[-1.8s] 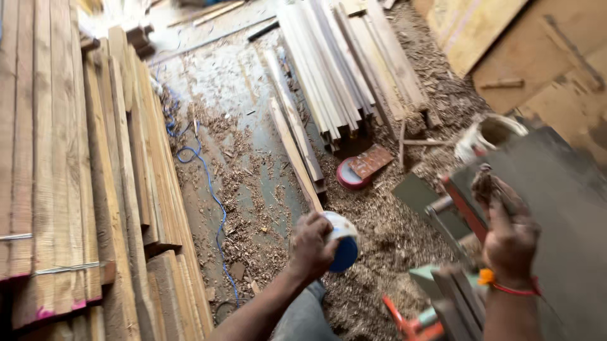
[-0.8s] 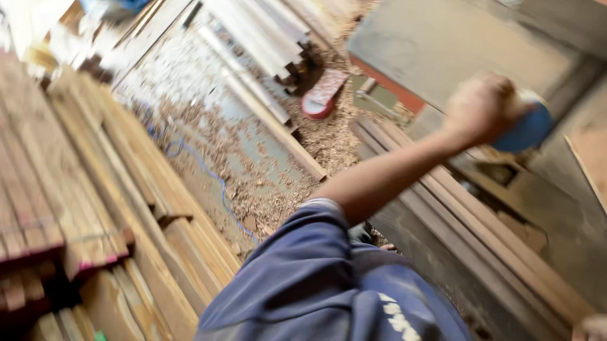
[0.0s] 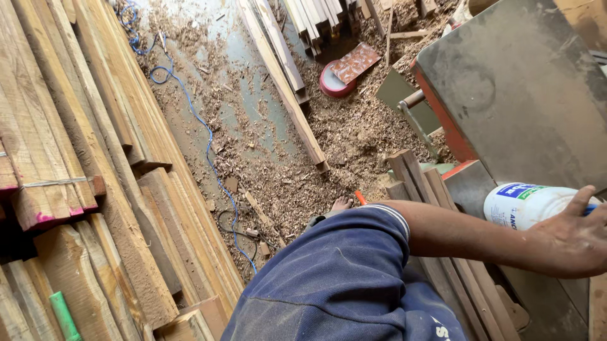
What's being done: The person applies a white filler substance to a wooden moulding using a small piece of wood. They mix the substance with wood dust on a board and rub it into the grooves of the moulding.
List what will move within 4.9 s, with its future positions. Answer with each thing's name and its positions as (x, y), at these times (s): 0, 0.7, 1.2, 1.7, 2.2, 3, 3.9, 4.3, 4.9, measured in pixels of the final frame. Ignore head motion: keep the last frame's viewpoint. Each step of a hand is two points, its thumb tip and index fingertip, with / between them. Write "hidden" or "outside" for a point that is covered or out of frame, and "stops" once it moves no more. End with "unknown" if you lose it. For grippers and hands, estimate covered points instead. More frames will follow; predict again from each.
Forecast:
white adhesive jar: (531, 208) (507, 198) (481, 157) (530, 195) (528, 192) (523, 182) (569, 228) outside outside
blue jar lid: (590, 208) (574, 216) (588, 220) (603, 225) (541, 142) (530, 164) stops
left hand: (591, 257)/outside (566, 254)/(584, 251) (537, 190)/(550, 162) (560, 222)/outside (546, 114)/(542, 118) (523, 156)/(511, 187) (594, 213)/(591, 218) outside outside
right hand: (545, 197)/(543, 188) (558, 294)/(552, 288) outside outside outside outside outside outside outside

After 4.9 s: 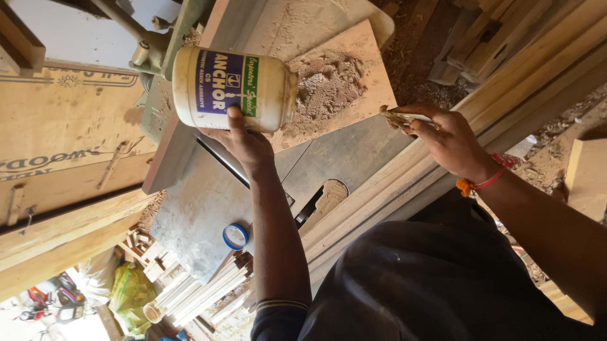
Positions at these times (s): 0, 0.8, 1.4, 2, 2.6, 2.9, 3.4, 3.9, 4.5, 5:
white adhesive jar: (234, 90) (231, 79) (237, 76) (235, 86) (238, 93) (223, 108) (206, 189) (224, 210) stops
blue jar lid: (235, 237) (235, 237) (235, 237) (235, 237) (235, 237) (235, 237) (235, 237) (223, 239) (144, 241) (169, 216)
small flat scraper: (403, 119) (398, 115) (394, 117) (394, 119) (310, 98) (315, 112) (323, 113) (329, 104) (323, 117) (323, 115)
left hand: (233, 112)/(194, 102) (236, 105)/(180, 92) (245, 102)/(184, 89) (236, 109)/(187, 96) (218, 115)/(216, 93) (192, 136)/(206, 103) (194, 209)/(211, 181) (230, 225)/(220, 240) (165, 226)/(134, 252) (197, 205)/(157, 218)
right hand: (414, 123)/(397, 111) (404, 119)/(389, 107) (400, 120)/(386, 108) (399, 123)/(384, 113) (327, 102)/(309, 93) (336, 111)/(315, 110) (336, 110)/(319, 109) (346, 104)/(330, 104) (337, 117)/(323, 114) (334, 114)/(319, 112)

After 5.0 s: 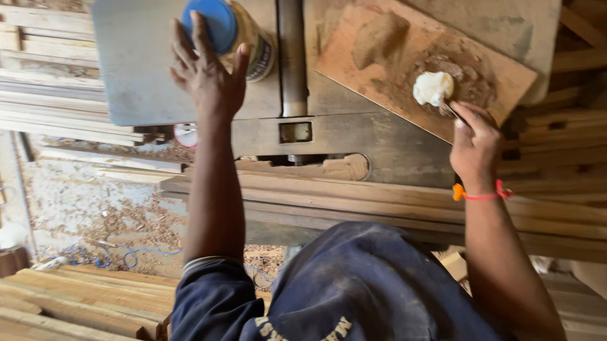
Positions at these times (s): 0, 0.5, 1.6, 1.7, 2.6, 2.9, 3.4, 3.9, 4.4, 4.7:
blue jar lid: (209, 26) (210, 39) hidden hidden hidden hidden hidden hidden hidden hidden
small flat scraper: (453, 111) (413, 85) (448, 75) (446, 81) (423, 65) (424, 109) (478, 116) (434, 99) (477, 84) (483, 103)
left hand: (245, 48)/(193, 13) (250, 121)/(219, 110) (273, 190)/(255, 176) (286, 186)/(262, 169) (377, 107)/(363, 90) (374, 108)/(360, 90) (381, 127)/(358, 90) (395, 134)/(368, 83) stops
right hand: (463, 121)/(456, 105) (437, 91)/(417, 88) (465, 79)/(443, 78) (471, 78)/(446, 72) (454, 59)/(424, 68) (448, 98)/(424, 104) (478, 120)/(481, 121) (446, 108)/(434, 97) (490, 90)/(475, 78) (499, 106)/(482, 95)

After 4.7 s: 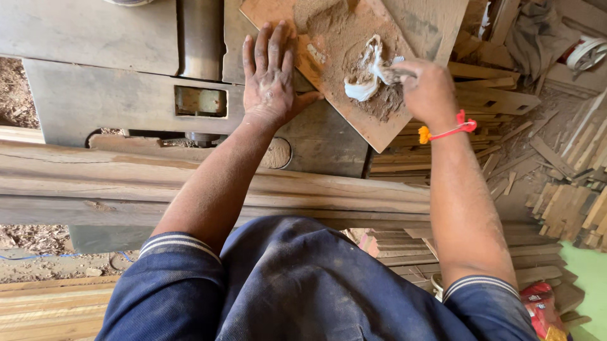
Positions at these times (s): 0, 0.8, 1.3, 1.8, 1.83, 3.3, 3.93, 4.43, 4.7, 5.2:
small flat scraper: (398, 72) (404, 88) (364, 84) (359, 100) (362, 97) (367, 67) (324, 51) (368, 69) (359, 89) (347, 79)
left hand: (320, 95)/(287, 30) (319, 95)/(286, 30) (321, 96)/(286, 44) (323, 94)/(290, 31) (322, 95)/(290, 33) (326, 96)/(296, 29) (322, 94)/(288, 25) (319, 96)/(285, 27) (316, 99)/(282, 29) (317, 99)/(279, 33)
right hand: (411, 77)/(398, 63) (398, 90)/(397, 97) (367, 74)/(364, 68) (372, 106)/(360, 89) (376, 101)/(364, 85) (379, 60)/(365, 63) (343, 45)/(325, 53) (392, 68)/(374, 60) (361, 96)/(362, 88) (363, 85)/(348, 76)

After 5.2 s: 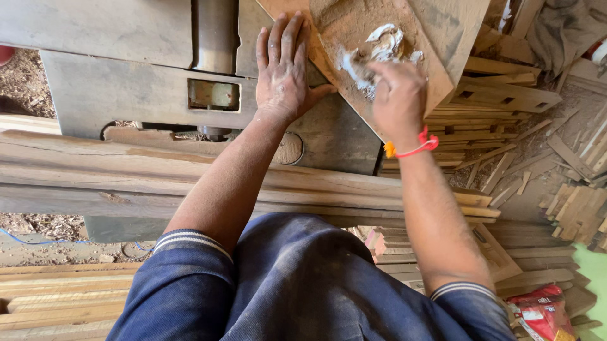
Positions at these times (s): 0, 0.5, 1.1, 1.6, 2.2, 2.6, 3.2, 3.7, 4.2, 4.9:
small flat scraper: (370, 69) (379, 0) (373, 45) (338, 30) (389, 45) (365, 91) (376, 92) (335, 33) (349, 83) (393, 40)
left hand: (336, 90)/(301, 17) (336, 89)/(301, 26) (338, 87)/(302, 27) (337, 87)/(301, 15) (333, 89)/(298, 18) (333, 88)/(297, 18) (330, 91)/(294, 20) stops
right hand: (386, 76)/(371, 67) (412, 4)/outside (405, 48)/(374, 45) (368, 25)/(338, 26) (406, 57)/(384, 45) (370, 110)/(367, 85) (389, 103)/(381, 88) (360, 29)/(338, 24) (372, 73)/(350, 83) (399, 50)/(390, 34)

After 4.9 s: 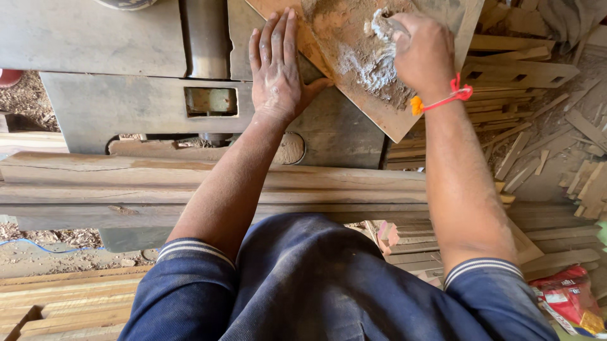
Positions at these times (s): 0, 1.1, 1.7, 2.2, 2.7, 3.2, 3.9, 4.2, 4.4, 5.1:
small flat scraper: (396, 27) (406, 22) (406, 58) (418, 67) (410, 35) (408, 51) (400, 59) (379, 31) (360, 42) (412, 25)
rectangular wooden mixing board: (353, 45) (353, 45) (353, 45) (398, 18) (386, 31) (369, 32) stops
left hand: (331, 84)/(287, 13) (331, 86)/(292, 16) (333, 88)/(289, 10) (300, 43)/outside (322, 105)/(289, 30) (315, 100)/(286, 30) (314, 101)/(283, 32) (313, 103)/(280, 35) (313, 101)/(279, 33) (311, 98)/(277, 32)
right hand: (404, 38)/(393, 21) (411, 30)/(408, 14) (398, 64)/(397, 61) (418, 73)/(417, 50) (411, 52)/(424, 16) (419, 75)/(405, 58) (406, 69)/(397, 56) (386, 39)/(381, 24) (372, 51)/(360, 38) (415, 39)/(418, 24)

